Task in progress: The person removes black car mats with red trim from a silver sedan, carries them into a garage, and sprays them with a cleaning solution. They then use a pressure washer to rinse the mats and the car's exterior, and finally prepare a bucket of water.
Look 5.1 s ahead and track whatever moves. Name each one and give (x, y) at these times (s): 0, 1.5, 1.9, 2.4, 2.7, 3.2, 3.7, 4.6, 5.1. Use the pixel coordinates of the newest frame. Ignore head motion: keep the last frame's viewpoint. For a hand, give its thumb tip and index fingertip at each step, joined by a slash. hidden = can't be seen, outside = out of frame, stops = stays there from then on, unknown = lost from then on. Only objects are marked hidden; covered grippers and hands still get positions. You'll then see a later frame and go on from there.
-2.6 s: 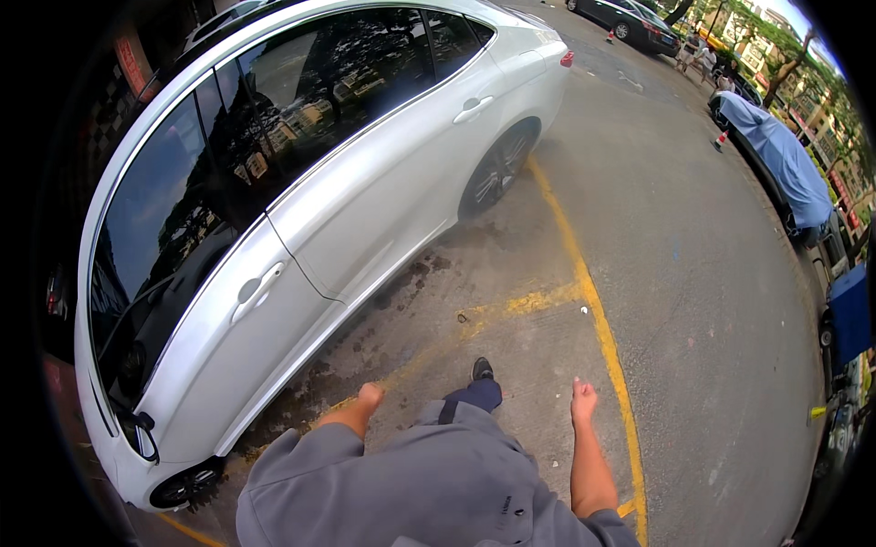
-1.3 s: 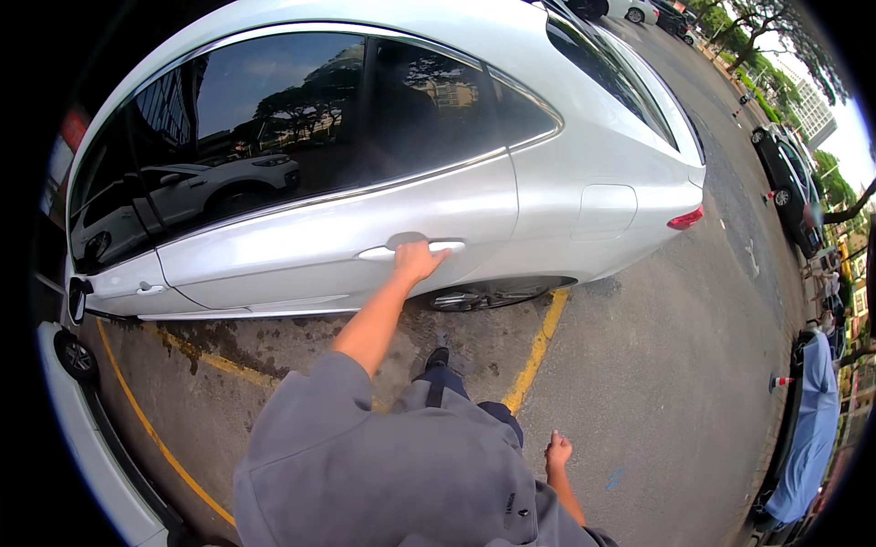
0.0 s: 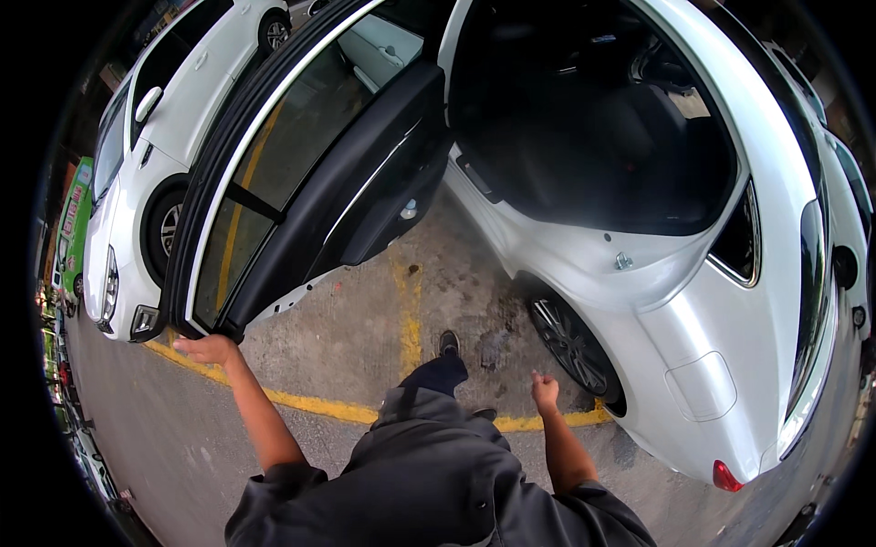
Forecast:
silver sedan rear door: (328, 185) (396, 138) (402, 141) (404, 121) (389, 129) (389, 128) (387, 136) stops
black red-trimmed car mat: hidden (500, 153) (506, 146) (509, 131) (501, 134) (501, 135) (504, 138) (508, 139) (498, 140)
left hand: (174, 343)/(182, 321) (397, 212)/(389, 206) (401, 205)/(392, 201) (413, 195)/(402, 191) (402, 211)/(391, 205) (403, 208)/(393, 202) (402, 210)/(393, 202) (402, 198)/(394, 182) (403, 200)/(396, 187)
right hand: (534, 375)/(536, 387) (485, 170)/(488, 177) (496, 159)/(496, 163) (503, 140)/(504, 141) (509, 141)/(509, 142) (506, 143)/(506, 146) (505, 144)/(512, 145) (509, 141)/(518, 147) (499, 153)/(507, 150)

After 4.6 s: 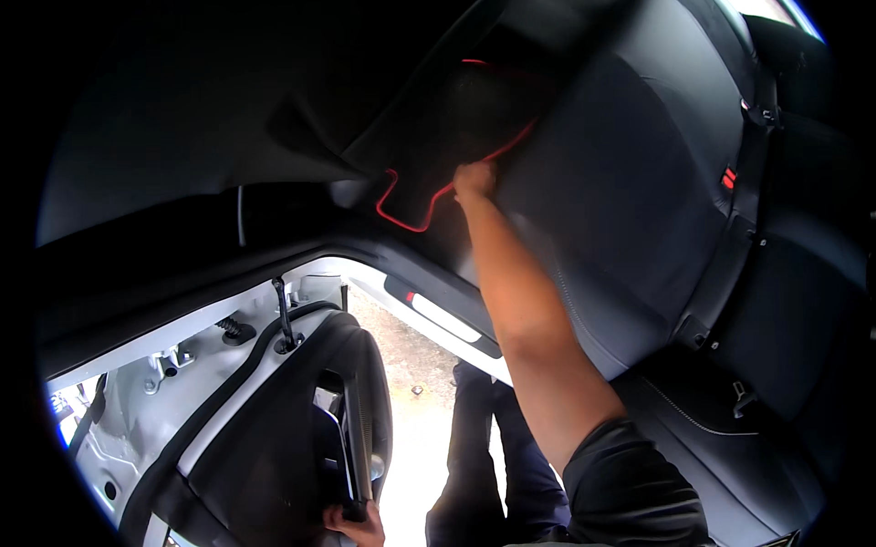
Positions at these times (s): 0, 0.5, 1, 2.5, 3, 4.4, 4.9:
black red-trimmed car mat: (452, 144) (433, 163) (448, 146) (466, 164) (466, 164) (430, 181) (408, 203)
small black red-trimmed car mat: hidden hidden hidden (504, 97) (470, 102) hidden (454, 127)
left hand: (366, 510)/(338, 508) (371, 512)/(348, 513) (434, 303)/(428, 290) (494, 88)/(490, 96) (451, 109)/(455, 119) (430, 243)/(431, 240) (403, 264)/(414, 252)
right hand: (459, 171)/(484, 171) (453, 220)/(465, 197) (443, 224)/(464, 200) (634, 62)/(648, 48) (636, 62)/(649, 48) (495, 108)/(498, 112) (474, 160)/(474, 158)

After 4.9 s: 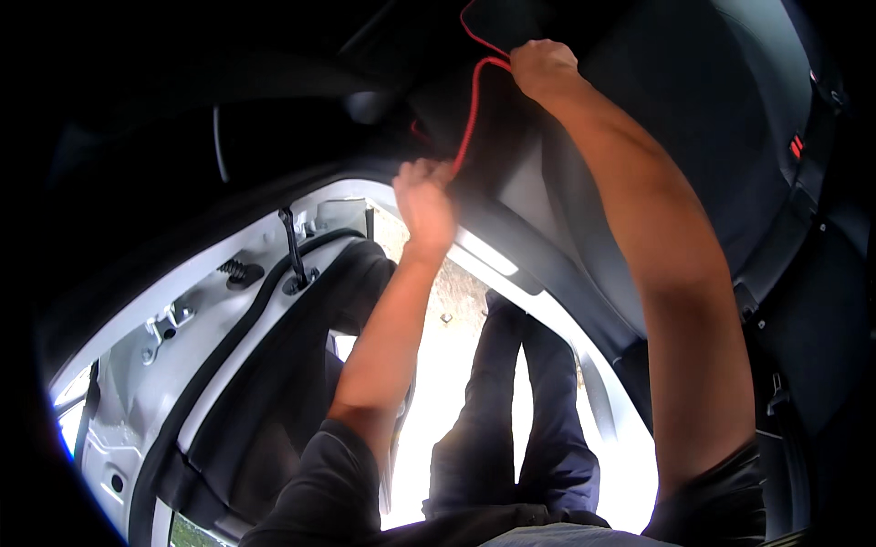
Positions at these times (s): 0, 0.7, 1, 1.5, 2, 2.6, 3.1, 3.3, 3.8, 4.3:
black red-trimmed car mat: (449, 109) (438, 250) (466, 348) (500, 474) (497, 513) (558, 546) (581, 535) outside (608, 537) outside
small black red-trimmed car mat: (506, 27) (498, 211) (523, 330) hidden hidden hidden hidden hidden hidden hidden
left hand: (440, 179)/(453, 165) (491, 350)/(495, 340) (500, 418)/(505, 412) (450, 508)/(446, 506) (456, 521)/(450, 517) outside/(542, 545) (562, 546)/(556, 539) outside outside outside
right hand: (531, 66)/(530, 64) (532, 299)/(542, 263) (546, 393)/(554, 367) (526, 483)/(529, 475) (508, 528)/(504, 527) outside outside/(589, 544) outside/(600, 545) outside/(615, 545) outside

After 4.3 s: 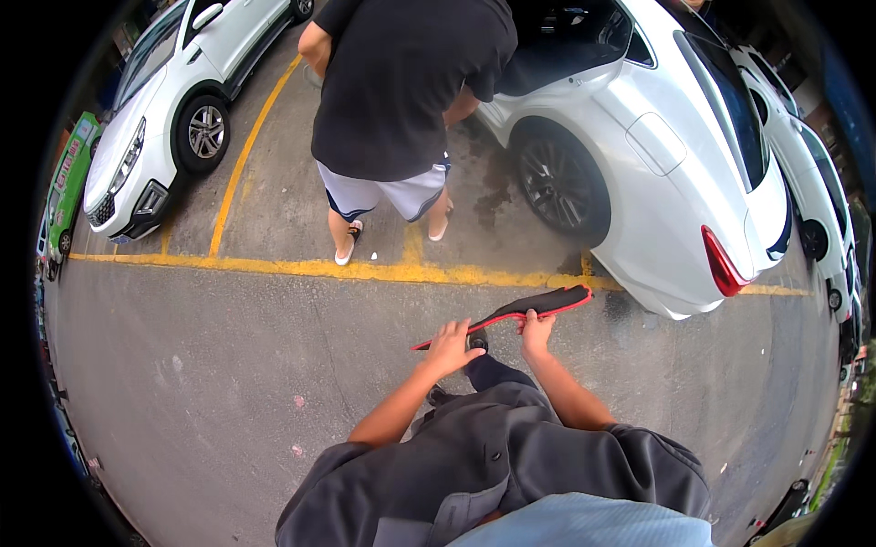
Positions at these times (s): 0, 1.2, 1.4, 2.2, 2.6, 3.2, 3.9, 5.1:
silver sedan front door: hidden (410, 1) (410, 1) (410, 1) (410, 1) (410, 1) (417, 5) outside
black red-trimmed car mat: (509, 313) (397, 304) (383, 294) (257, 180) (234, 146) (251, 91) (279, 58) (254, 92)
left hand: (480, 350)/(468, 323) (398, 324)/(391, 325) (384, 301)/(378, 302) (253, 190)/(248, 195) (222, 150)/(216, 153) (245, 92)/(239, 94) (263, 60)/(259, 61) (245, 98)/(242, 99)
right hand: (532, 308)/(539, 309) (410, 67)/(430, 32) outside (265, 117)/(268, 112) (278, 103)/(283, 104) (365, 39)/(374, 39) (424, 6)/(429, 1) outside

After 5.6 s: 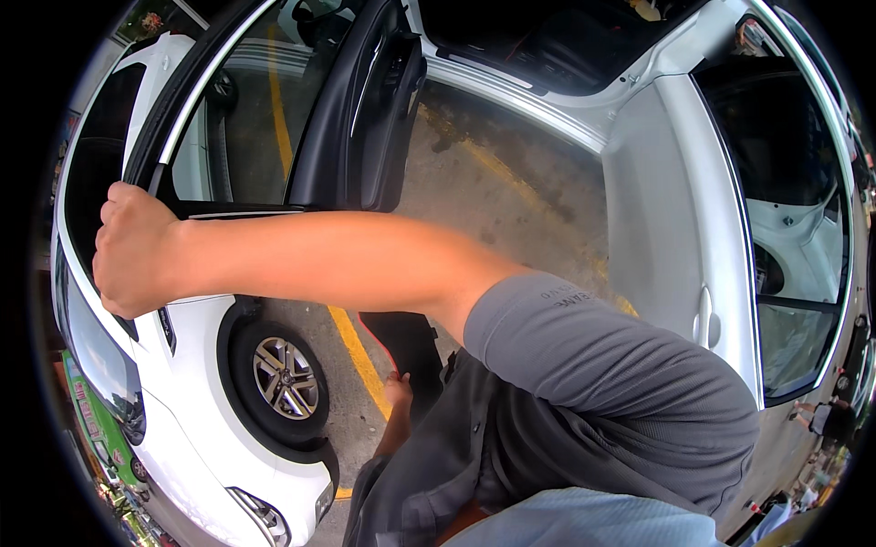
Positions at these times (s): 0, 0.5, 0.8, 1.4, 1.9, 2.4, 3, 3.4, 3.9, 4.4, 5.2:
silver sedan front door: (315, 116) (322, 124) (407, 101) stops
black red-trimmed car mat: (408, 353) (428, 342) (436, 288) (451, 194) (475, 197) (482, 202) (476, 197) (479, 199) (477, 197) (462, 188) (450, 207)
large black red-trimmed mat with grommets: hidden hidden (496, 37) (496, 37) (499, 44) (495, 45) (511, 64) (514, 65) (495, 46) (488, 33) (492, 71)
left hand: (408, 375)/(399, 379) (426, 365)/(417, 368) (440, 319)/(430, 323) (473, 209)/(468, 213) (493, 195)/(492, 202) (503, 199)/(495, 207) (499, 188)/(490, 196) (496, 189)/(486, 196) (491, 192)/(484, 198) (479, 188)/(475, 194) (465, 229)/(460, 235)
right hand: (130, 280)/(144, 269) (285, 236)/(270, 209) (474, 116)/(472, 117) (529, 67)/(530, 68) (504, 56)/(506, 56) (502, 58)/(503, 58) (528, 27)/(534, 25) (531, 34)/(536, 33) (506, 46)/(510, 45) (511, 42)/(513, 38) (522, 115)/(527, 110)

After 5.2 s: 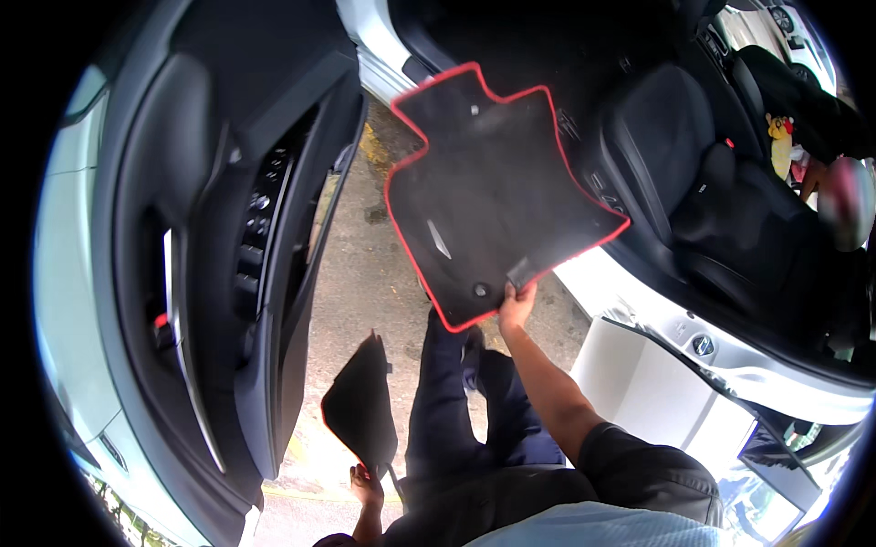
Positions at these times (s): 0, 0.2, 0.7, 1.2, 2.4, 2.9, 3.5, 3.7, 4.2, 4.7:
black red-trimmed car mat: (361, 408) (349, 439) (341, 537) outside (178, 478) (130, 379) (97, 241) (85, 201) (104, 102) hidden
large black red-trimmed mat with grommets: (493, 198) (490, 288) (436, 486) (338, 528) (138, 446) (78, 337) hidden hidden hidden hidden
left hand: (373, 468)/(367, 475) (364, 493)/(360, 497) outside outside (186, 492)/(183, 489) (137, 409)/(137, 407) (94, 275)/(99, 274) (81, 229)/(84, 229) (92, 129)/(93, 130) unknown
right hand: (509, 287)/(523, 277) (510, 311)/(522, 306) (455, 442)/(470, 436) (334, 504)/(344, 495) (132, 423)/(137, 416) (84, 318)/(93, 313) unknown

